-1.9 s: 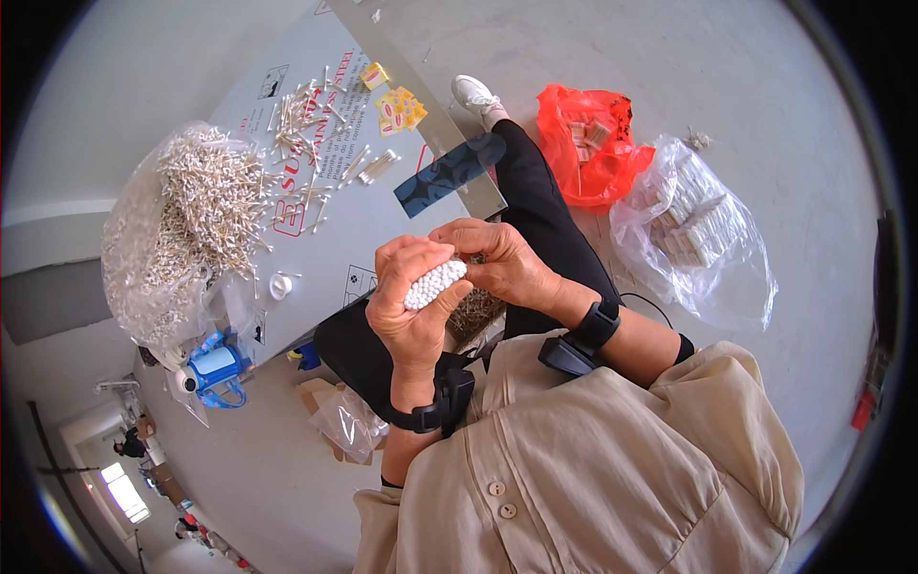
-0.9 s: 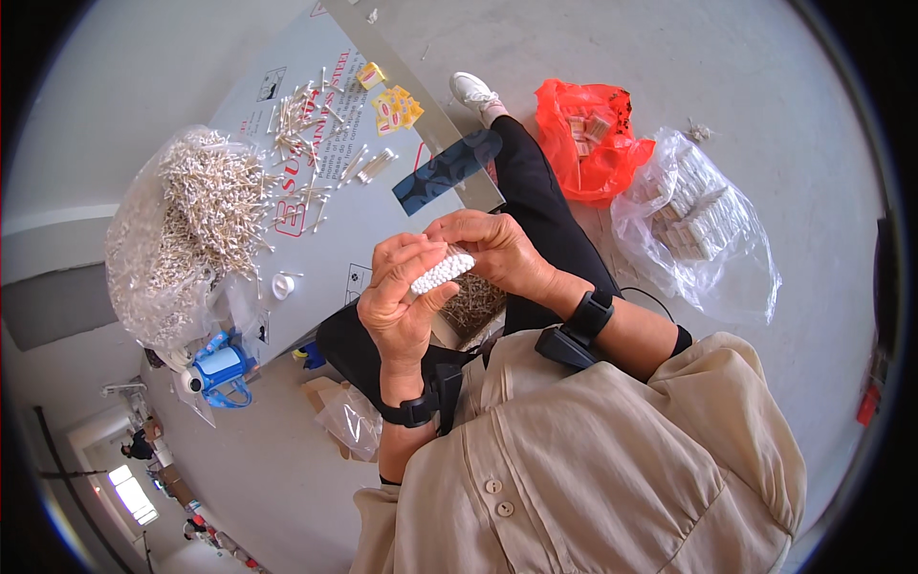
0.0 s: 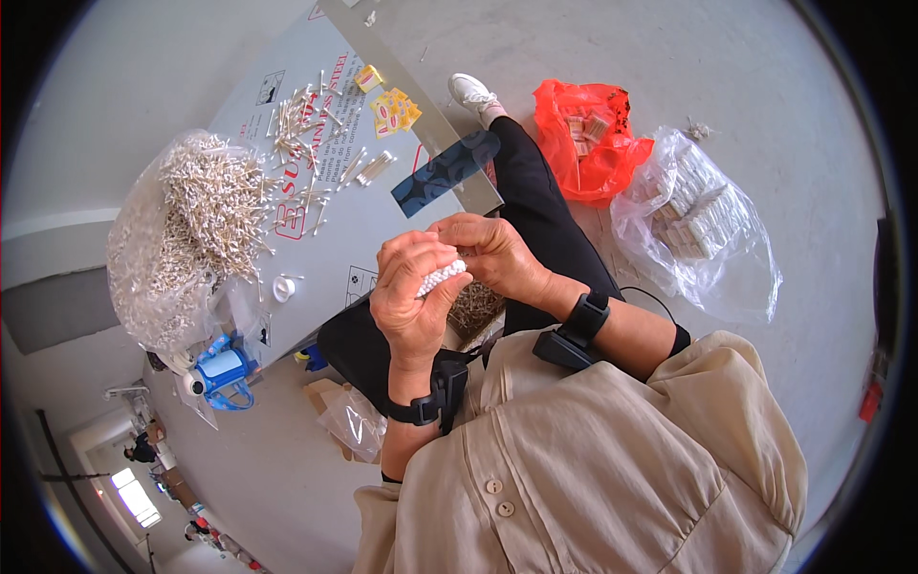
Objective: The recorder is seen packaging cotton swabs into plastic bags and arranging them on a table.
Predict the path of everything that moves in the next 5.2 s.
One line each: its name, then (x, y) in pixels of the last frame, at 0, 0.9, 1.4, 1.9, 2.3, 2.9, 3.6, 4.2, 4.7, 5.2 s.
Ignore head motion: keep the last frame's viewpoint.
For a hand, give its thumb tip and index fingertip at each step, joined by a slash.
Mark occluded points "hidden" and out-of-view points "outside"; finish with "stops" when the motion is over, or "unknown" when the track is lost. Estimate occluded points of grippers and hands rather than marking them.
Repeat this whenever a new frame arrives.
filled packet of cotton swabs: (442, 276) (428, 279) (428, 280) (426, 274) (421, 275) (414, 272) (441, 278) (435, 233) (424, 224) (427, 228)
left hand: (472, 275)/(454, 256) (436, 279)/(433, 266) (438, 281)/(434, 268) (449, 280)/(432, 263) (455, 272)/(428, 257) (446, 270)/(413, 247) (442, 278)/(423, 241) (437, 248)/(426, 225) (432, 232)/(420, 216) (421, 229)/(424, 220)
right hand: (442, 267)/(427, 243) (441, 271)/(430, 253) (442, 272)/(432, 256) (441, 273)/(429, 251) (438, 279)/(433, 258) (437, 290)/(438, 274) (445, 288)/(446, 281) (446, 211)/(435, 213) (434, 228)/(422, 211) (431, 225)/(425, 221)

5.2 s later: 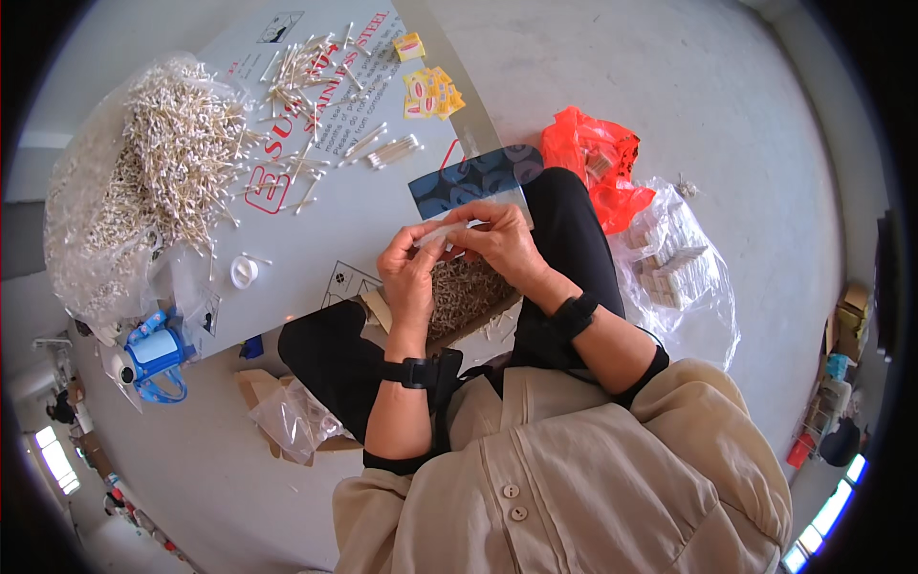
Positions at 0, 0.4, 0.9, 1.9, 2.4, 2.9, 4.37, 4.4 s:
small empty clear plastic bag: hidden hidden hidden hidden (203, 283) (194, 302) (426, 256) (429, 260)
left hand: (436, 236)/(441, 226) (440, 244)/(436, 228) (436, 241)/(434, 234) (280, 277)/(277, 278) (218, 297)/(208, 300) (205, 307)/(205, 308) (401, 264)/(397, 246) (413, 265)/(409, 253)
right hand: (450, 235)/(443, 227) (455, 234)/(447, 224) (448, 238)/(452, 231) (581, 150)/(582, 148) (477, 248)/(477, 245) (444, 257)/(445, 253) (437, 262)/(442, 270) (439, 265)/(445, 272)

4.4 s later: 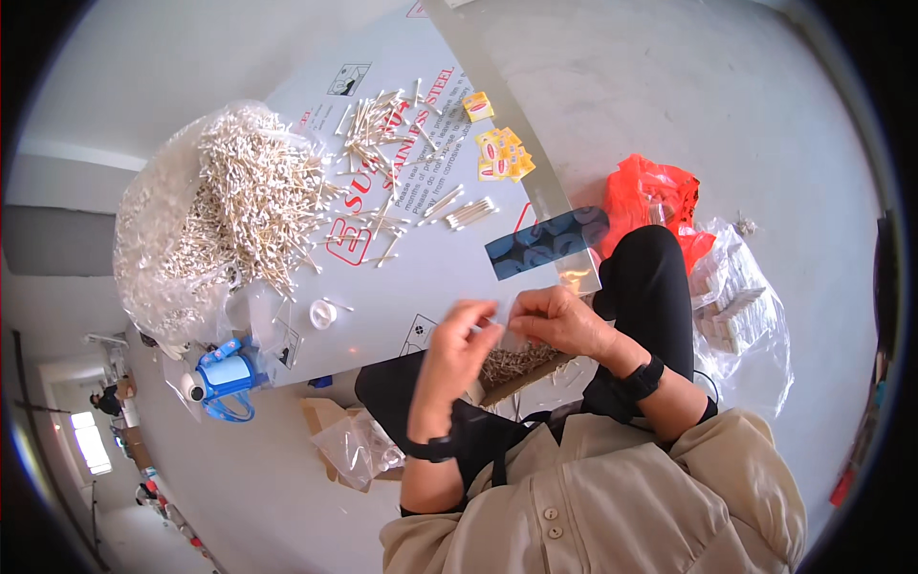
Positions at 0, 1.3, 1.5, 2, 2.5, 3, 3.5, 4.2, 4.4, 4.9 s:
small empty clear plastic bag: (503, 319) (578, 292) (577, 297) (601, 220) (606, 212) (616, 212) (592, 229) (574, 239) (576, 234) (584, 231)
left hand: (488, 322)/(485, 311) (567, 293)/(557, 302) (565, 282)/(559, 285) (587, 193)/(593, 191) (587, 200)/(593, 194) (588, 204)/(593, 195) (563, 209)/(569, 206) (524, 217)/(522, 207) (442, 228)/(442, 212) (426, 218)/(421, 203)
right hand: (512, 324)/(518, 330) (580, 290)/(584, 305) (588, 290)/(593, 302) (612, 216)/(606, 222) (604, 215)/(601, 221) (605, 218)/(602, 227) (577, 237)/(579, 245) (561, 275)/(570, 279) (565, 271)/(574, 268) (487, 218)/(480, 205)

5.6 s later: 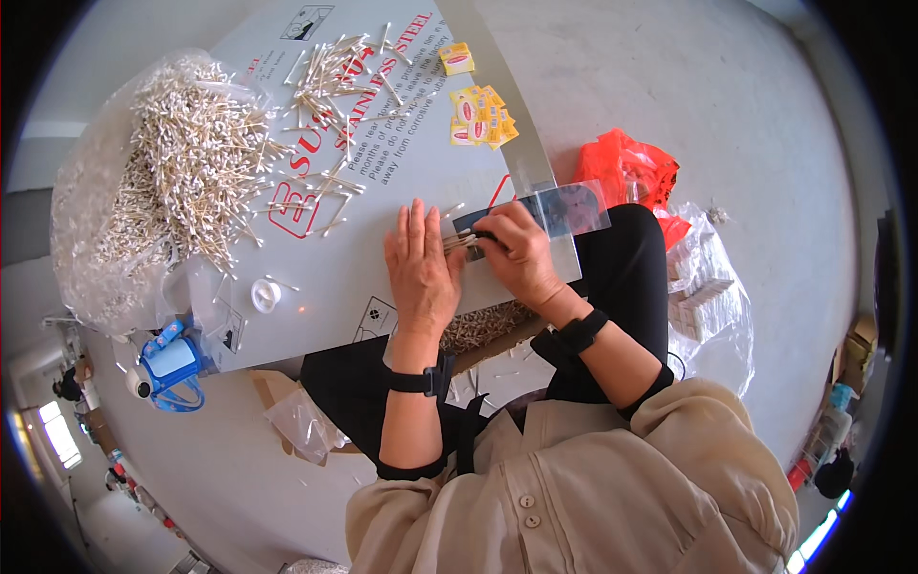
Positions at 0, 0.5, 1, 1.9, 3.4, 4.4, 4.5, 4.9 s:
row of aligned cotton swabs: (459, 240) (459, 229) (463, 229) (442, 232) (456, 230) (443, 244) stops
small bunch of loose cotton swabs: (336, 194) (336, 194) (336, 194) (336, 194) (336, 194) (336, 194) (335, 195) (389, 211)
left hand: (453, 247)/(432, 210) (458, 252)/(435, 208) (482, 268)/(444, 218) (406, 224)/(385, 197) (442, 253)/(434, 220) (336, 235)/(325, 215) (333, 233)/(326, 218) (385, 208)/(382, 195)
right hand: (481, 244)/(477, 232) (483, 223)/(481, 208) (492, 209)/(477, 197) (462, 198)/(451, 181) outside/(353, 567) (490, 224)/(488, 200) (482, 228)/(480, 204) (481, 231)/(479, 207)

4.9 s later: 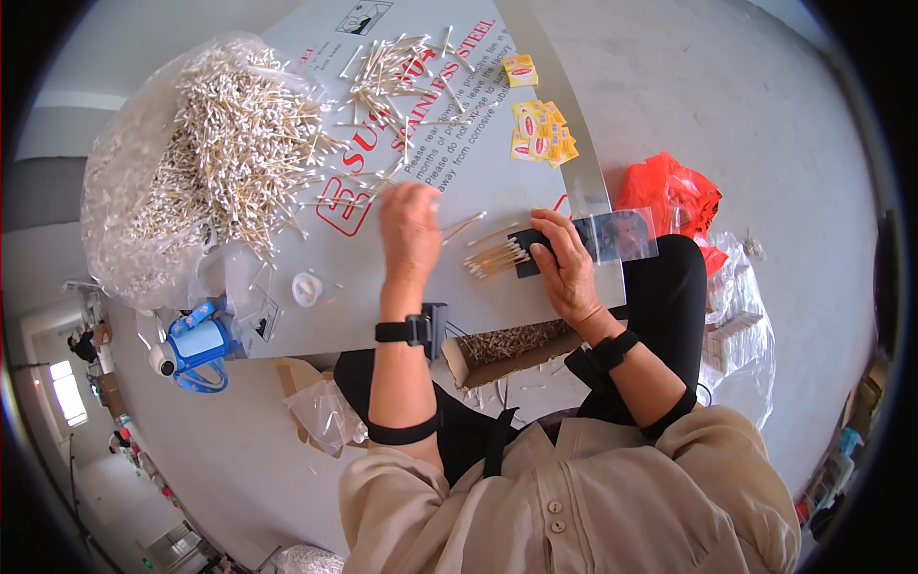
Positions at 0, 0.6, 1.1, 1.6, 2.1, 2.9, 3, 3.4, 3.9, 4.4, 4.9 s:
row of aligned cotton swabs: (496, 258) (496, 258) (496, 258) (496, 258) (496, 258) (497, 253) (499, 255) (496, 260) (490, 235) (499, 229) (498, 238)
small bunch of loose cotton swabs: (445, 218) (479, 209) (462, 196) (462, 204) (469, 207) (482, 210) (478, 203) (483, 219) hidden hidden hidden
left hand: (439, 213)/(438, 200) (467, 214)/(460, 209) (441, 190)/(437, 190) (440, 211)/(434, 206) (440, 211)/(436, 207) (493, 255)/(457, 204) (489, 245)/(454, 194) (460, 235)/(423, 197) (447, 216)/(437, 183) (527, 278)/(493, 225) (462, 228)/(439, 198)
right hand: (534, 248)/(535, 224) (531, 249)/(534, 225) (529, 250)/(534, 226) (527, 250)/(531, 225) (528, 250)/(532, 226) (529, 248)/(533, 224) (528, 248)/(533, 226) (537, 226)/(536, 204) (513, 191)/(503, 169) (551, 207)/(535, 187) (523, 189)/(512, 166)

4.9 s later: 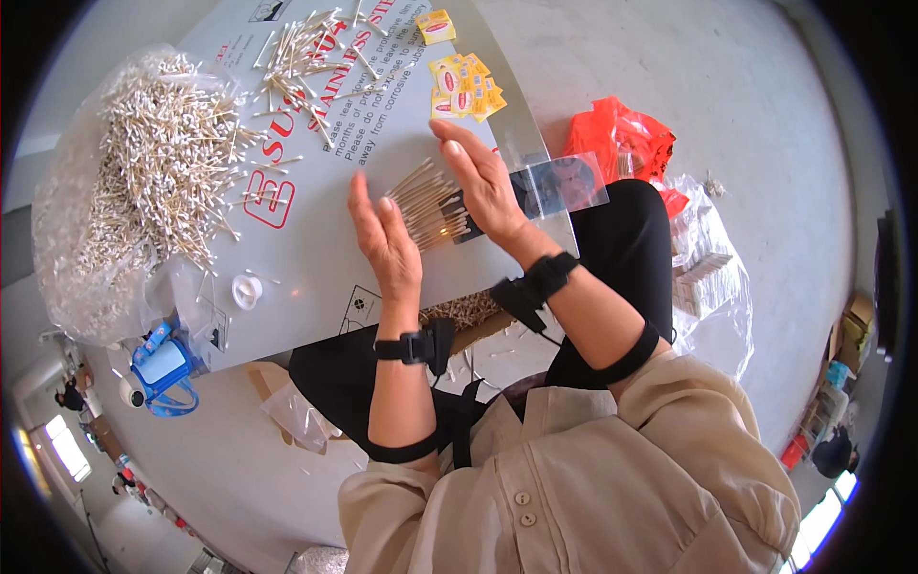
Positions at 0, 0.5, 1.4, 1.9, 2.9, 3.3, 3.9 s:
row of aligned cotton swabs: (427, 205) (437, 211) (437, 211) (437, 213) (451, 207) stops
left hand: (388, 200)/(362, 173) (441, 221)/(400, 181) (391, 198)/(375, 164) (376, 207)/(360, 170) (478, 255)/(434, 197) unknown
right hand: (448, 148)/(436, 127) (471, 176)/(452, 158) (461, 170)/(448, 146) (469, 160)/(453, 139) (483, 224)/(484, 221) stops

